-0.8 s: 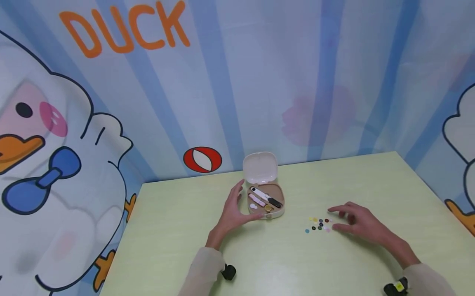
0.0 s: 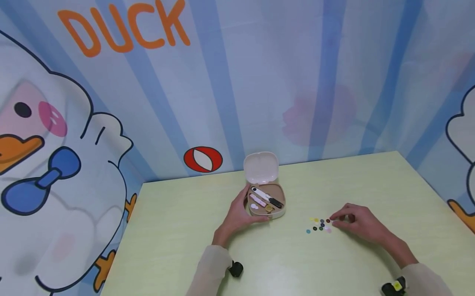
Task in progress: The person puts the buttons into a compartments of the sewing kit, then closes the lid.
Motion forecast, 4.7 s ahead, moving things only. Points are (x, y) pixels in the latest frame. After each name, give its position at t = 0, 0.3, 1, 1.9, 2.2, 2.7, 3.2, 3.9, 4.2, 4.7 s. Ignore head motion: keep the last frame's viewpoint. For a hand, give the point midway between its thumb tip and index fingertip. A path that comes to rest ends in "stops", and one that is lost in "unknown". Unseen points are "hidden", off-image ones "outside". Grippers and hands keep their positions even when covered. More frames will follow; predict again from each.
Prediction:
pale pink button: (332, 224) (332, 222) (333, 222) (297, 200) (288, 198) (281, 198) stops
right hand: (323, 216) (324, 216) (324, 216) (292, 195) (283, 193) (276, 193) (275, 192) (298, 195) (310, 206) (320, 216)

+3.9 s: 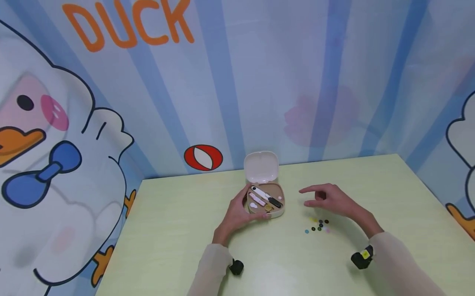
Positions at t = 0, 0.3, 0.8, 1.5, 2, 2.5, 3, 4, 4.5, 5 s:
dark red button: (327, 221) (327, 221) (327, 221) (328, 222) (328, 223) (322, 216) (304, 208) (281, 197) stops
right hand: (297, 195) (309, 206) (319, 217) (320, 218) (320, 218) (315, 212) (298, 203) (277, 191) (276, 190) (277, 185)

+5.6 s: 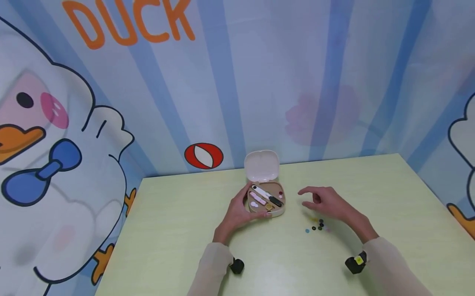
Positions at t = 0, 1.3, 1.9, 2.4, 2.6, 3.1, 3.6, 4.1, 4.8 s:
gray button: (321, 221) (321, 222) (324, 222) (323, 220) (321, 218) (311, 206) (294, 199) (281, 197) (277, 194)
right hand: (296, 196) (315, 217) (317, 218) (317, 215) (315, 213) (305, 203) (289, 195) (277, 193) (273, 190)

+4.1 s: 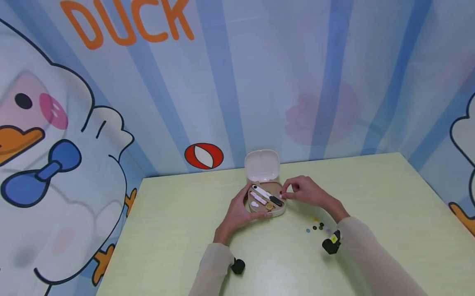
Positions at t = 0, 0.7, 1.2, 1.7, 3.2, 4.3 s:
right hand: (278, 192) (274, 190) (276, 186) (297, 193) (320, 225) (321, 222)

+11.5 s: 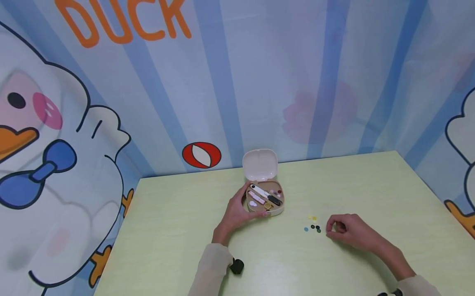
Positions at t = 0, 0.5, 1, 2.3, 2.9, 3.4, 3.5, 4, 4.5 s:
white button: (327, 232) (325, 227) (311, 210) (275, 190) stops
right hand: (320, 226) (318, 221) (305, 206) (271, 186) (271, 185) (283, 184) (287, 187) (299, 201) (308, 211)

